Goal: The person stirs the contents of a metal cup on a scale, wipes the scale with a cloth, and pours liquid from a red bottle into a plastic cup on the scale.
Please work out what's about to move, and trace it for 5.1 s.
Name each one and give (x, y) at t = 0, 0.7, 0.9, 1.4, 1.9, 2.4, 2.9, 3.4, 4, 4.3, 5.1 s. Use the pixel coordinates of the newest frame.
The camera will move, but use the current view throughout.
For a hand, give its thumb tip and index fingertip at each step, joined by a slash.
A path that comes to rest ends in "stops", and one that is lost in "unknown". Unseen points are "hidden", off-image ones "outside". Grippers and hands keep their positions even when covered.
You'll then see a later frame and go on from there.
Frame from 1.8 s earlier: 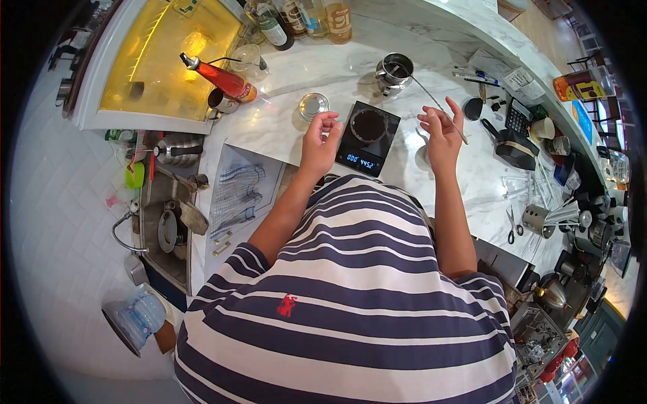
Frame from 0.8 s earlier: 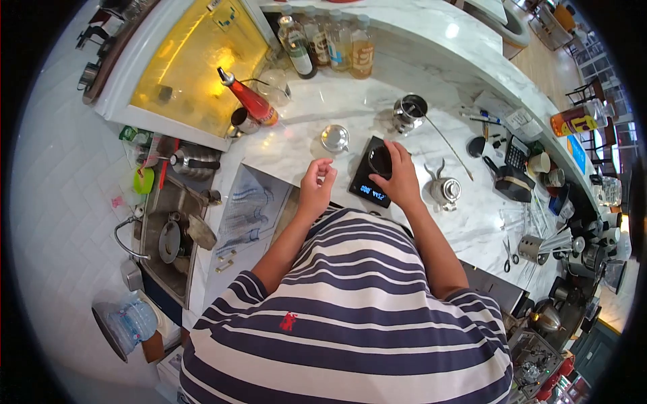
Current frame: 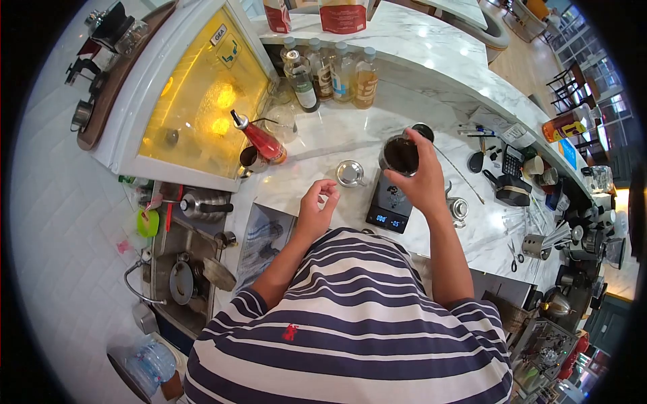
cup of black coffee: (400, 157) (379, 35) (383, 23) (384, 25) (381, 22) (375, 25) (375, 25) (375, 25) (375, 25) (378, 25) (332, 17)
yellow and red pouch: (277, 16) (277, 16) (277, 16) (277, 16) (277, 16) (279, 11) (257, 11) stops
yellow and red pouch: (343, 15) (343, 15) (343, 15) (343, 15) (343, 15) (345, 8) (317, 0) (294, 5) stops
left hand: (336, 194)/(334, 184) (299, 167)/(297, 157) (287, 150)/(281, 138) (253, 86)/(244, 67) outside outside outside outside outside (217, 27)/outside (284, 202)/(271, 182)
right hand: (391, 172)/(409, 131) (372, 43)/(381, 5) (376, 29)/outside (379, 32)/(384, 1) (371, 22)/outside outside outside outside (356, 6)/outside (373, 28)/outside (327, 21)/outside

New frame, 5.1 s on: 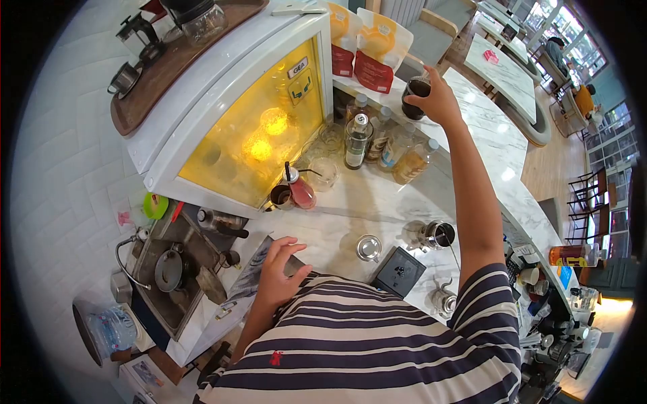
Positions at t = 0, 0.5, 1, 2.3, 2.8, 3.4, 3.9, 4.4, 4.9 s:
left hand: (309, 269)/(303, 248) (309, 255)/(305, 235) (310, 249)/(306, 230) (392, 304)/(399, 288) (332, 301)/(333, 287) (283, 249)/(279, 234) (305, 264)/(305, 251) (310, 266)/(310, 253) (310, 262)/(310, 250)
right hand: (408, 98)/(426, 66) (396, 92)/(416, 61) (400, 93)/(426, 64) (431, 299)/(432, 292) (394, 290)/(394, 282) (344, 285)/(350, 276) (362, 269)/(380, 260) (356, 250)/(376, 229) (373, 257)/(388, 254)

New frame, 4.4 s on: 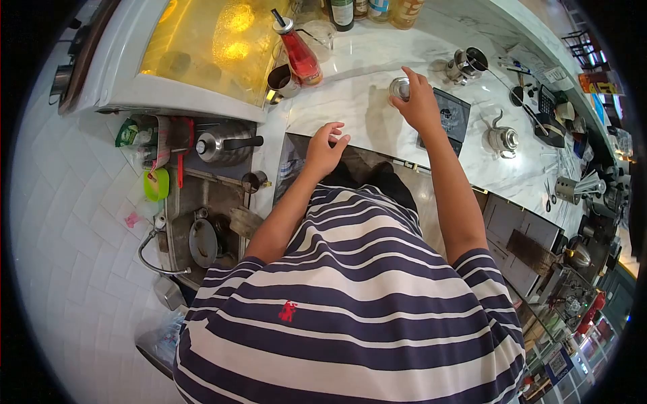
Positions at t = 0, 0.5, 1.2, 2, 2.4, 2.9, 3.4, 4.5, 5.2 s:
round metal lid: (401, 89) (405, 92) (408, 93) (391, 130) stops
brownish cloth: (245, 222) (245, 222) (245, 222) (245, 222) (245, 222) (245, 222) (245, 222) (322, 234) (479, 125)
left hand: (348, 138)/(341, 125) (346, 134)/(340, 122) (342, 136)/(337, 124) (341, 141)/(338, 129) (367, 144)/(363, 130) (367, 183)/(357, 173) (308, 261)/(298, 254) (297, 282)/(291, 275) (384, 198)/(376, 186)
right hand: (392, 99)/(403, 68) (414, 102)/(427, 97) (427, 104)/(420, 105) (401, 145)/(398, 144) (426, 155)/(421, 155) (427, 159)/(430, 145) (346, 197)/(347, 180) (325, 236)/(324, 224) (476, 138)/(487, 118)

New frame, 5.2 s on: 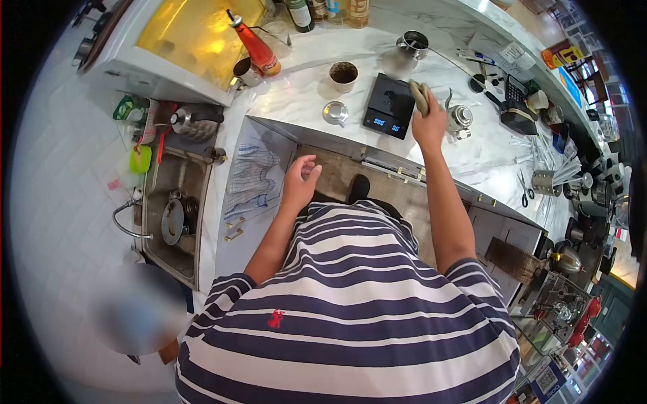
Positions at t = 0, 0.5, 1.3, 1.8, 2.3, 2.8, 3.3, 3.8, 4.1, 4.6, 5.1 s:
brownish cloth: (419, 98) (396, 86) (398, 109) (399, 81) (423, 120) (396, 87) (434, 139) (441, 141) (434, 121) (410, 103) (427, 114)
left hand: (319, 168)/(314, 158) (322, 146)/(316, 137) (338, 136)/(333, 126) (359, 132)/(351, 117) (373, 132)/(363, 112) (371, 128)/(362, 116) (370, 123)/(361, 117) (370, 116)/(363, 124) (377, 122)/(368, 126) (371, 125)/(367, 125) (367, 131)/(363, 130)
right hand: (418, 111)/(429, 91) (394, 111)/(394, 87) (405, 130)/(395, 117) (404, 100)/(391, 83) (429, 140)/(421, 118) (405, 104)/(390, 92) (442, 160)/(440, 138) (448, 157)/(450, 139) (442, 136)/(444, 119) (417, 126)/(405, 116) (431, 131)/(424, 113)

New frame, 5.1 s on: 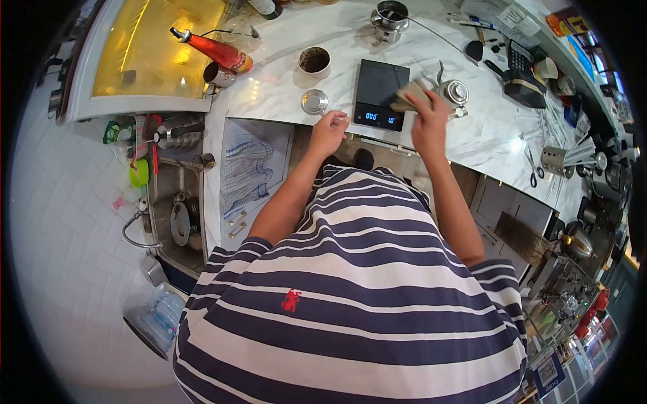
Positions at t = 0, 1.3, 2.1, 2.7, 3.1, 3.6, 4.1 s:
brownish cloth: (411, 97) (427, 114) (418, 112) (397, 148) (382, 167) (285, 194) (200, 222)
left hand: (349, 119)/(346, 117) (350, 120)/(346, 116) (350, 122)/(347, 118) (346, 129)/(343, 126) (315, 162)/(314, 156) (241, 239)/(240, 234) (229, 272)/(229, 268)
right hand: (419, 114)/(409, 95) (431, 137)/(418, 120) (415, 130)/(413, 107) (403, 170)/(389, 157) (386, 173)/(387, 154) (289, 198)/(286, 185) (214, 228)/(199, 221)

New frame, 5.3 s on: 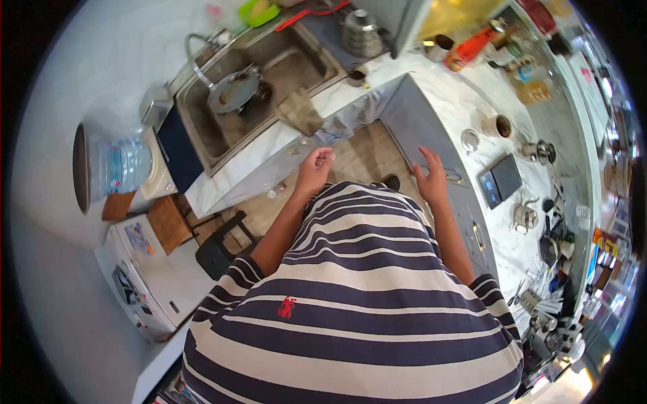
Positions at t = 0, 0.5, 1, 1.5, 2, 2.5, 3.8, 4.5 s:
clear plastic cup: (479, 52) (479, 52) (479, 52) (479, 52) (482, 57) (516, 77) (531, 179) (516, 186)
clear lid with black straw: (480, 47) (480, 47) (480, 47) (480, 47) (482, 53) (521, 77) (567, 208) (549, 248)
left hand: (333, 156)/(331, 151) (430, 146)/(428, 141) (446, 111)/(444, 107) (446, 78)/(443, 74) (449, 72)/(447, 67) (468, 91)/(467, 82) (530, 202)/(539, 171) (512, 203)/(525, 181)
right hand: (415, 166)/(421, 147) (490, 169)/(496, 157) (516, 95)/(528, 85) (483, 63)/(484, 34) (482, 64)/(484, 41) (518, 81)/(528, 64) (561, 204)/(580, 195) (554, 253)/(559, 249)

